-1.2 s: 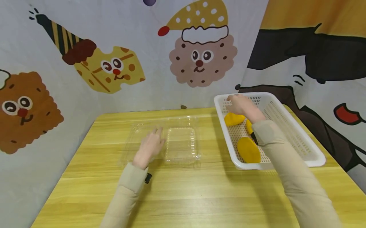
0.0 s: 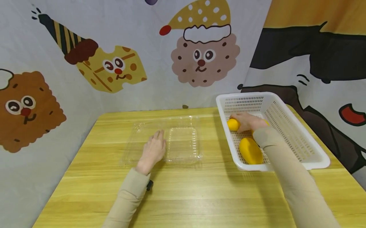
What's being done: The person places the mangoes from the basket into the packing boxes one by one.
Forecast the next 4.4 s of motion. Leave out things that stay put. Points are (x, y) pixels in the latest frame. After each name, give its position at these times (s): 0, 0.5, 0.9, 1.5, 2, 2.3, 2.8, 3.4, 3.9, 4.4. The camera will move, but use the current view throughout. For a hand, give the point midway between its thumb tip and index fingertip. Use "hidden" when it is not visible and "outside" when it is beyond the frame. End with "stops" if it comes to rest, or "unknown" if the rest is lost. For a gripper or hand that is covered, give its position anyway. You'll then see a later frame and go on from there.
yellow mango: (237, 124) (237, 119) (236, 113) (229, 105) (208, 105) (195, 107) (184, 122) (181, 133) (176, 133) (177, 134)
right hand: (236, 126) (234, 119) (234, 113) (227, 104) (208, 105) (195, 108) (183, 119) (179, 130) (177, 124) (178, 116)

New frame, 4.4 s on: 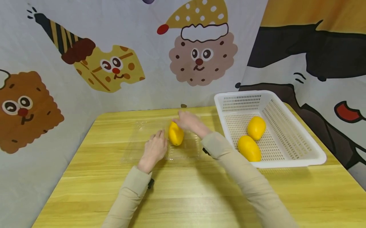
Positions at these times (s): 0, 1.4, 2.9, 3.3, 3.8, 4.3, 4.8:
yellow mango: (256, 128) (256, 128) (252, 128) (250, 127) (247, 125) (242, 118) (229, 107)
right hand: (176, 115) (240, 119) (252, 130) (249, 130) (243, 127) (236, 115) (224, 105)

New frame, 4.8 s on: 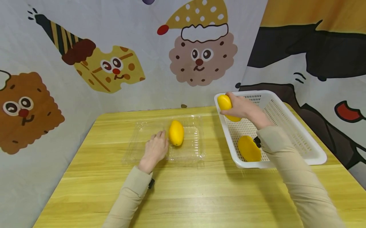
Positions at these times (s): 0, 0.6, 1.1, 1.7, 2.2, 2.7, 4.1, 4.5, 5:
yellow mango: (229, 108) (207, 110) (196, 119) (190, 127) (191, 130) stops
right hand: (225, 105) (202, 106) (191, 113) (187, 120) (188, 123) (189, 130) (212, 118) (231, 125) (243, 137)

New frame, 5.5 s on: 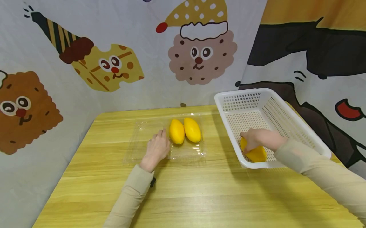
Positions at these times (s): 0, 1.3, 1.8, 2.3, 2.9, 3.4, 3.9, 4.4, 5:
large yellow mango: (253, 149) (255, 149) (252, 139) (245, 131) (216, 130) (198, 134) (186, 140) (183, 146) (181, 150)
right hand: (244, 144) (242, 144) (239, 133) (233, 124) (208, 127) (191, 133) (181, 140) (178, 147) (188, 133)

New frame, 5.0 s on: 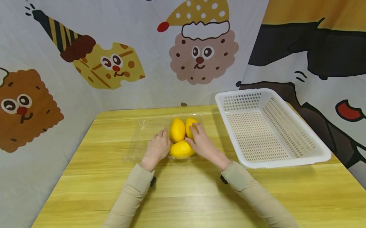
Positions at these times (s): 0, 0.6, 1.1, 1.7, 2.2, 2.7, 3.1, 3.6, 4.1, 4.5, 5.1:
clear plastic clamshell box: (169, 138) (169, 138) (167, 137) (166, 136) (165, 135) (167, 136) (176, 137) (179, 138) stops
left hand: (168, 132) (159, 131) (133, 140) (124, 140) (125, 125) (136, 117) (163, 116) (172, 127) (172, 132) stops
right hand: (188, 133) (201, 129) (201, 130) (201, 130) (199, 130) (195, 132) (196, 129) (199, 122) (198, 120) (195, 119) (192, 119)

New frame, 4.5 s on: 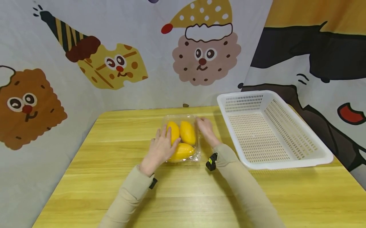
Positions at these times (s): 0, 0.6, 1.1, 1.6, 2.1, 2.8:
right hand: (197, 120) (194, 120) (195, 119) (195, 118) (196, 119) (199, 139)

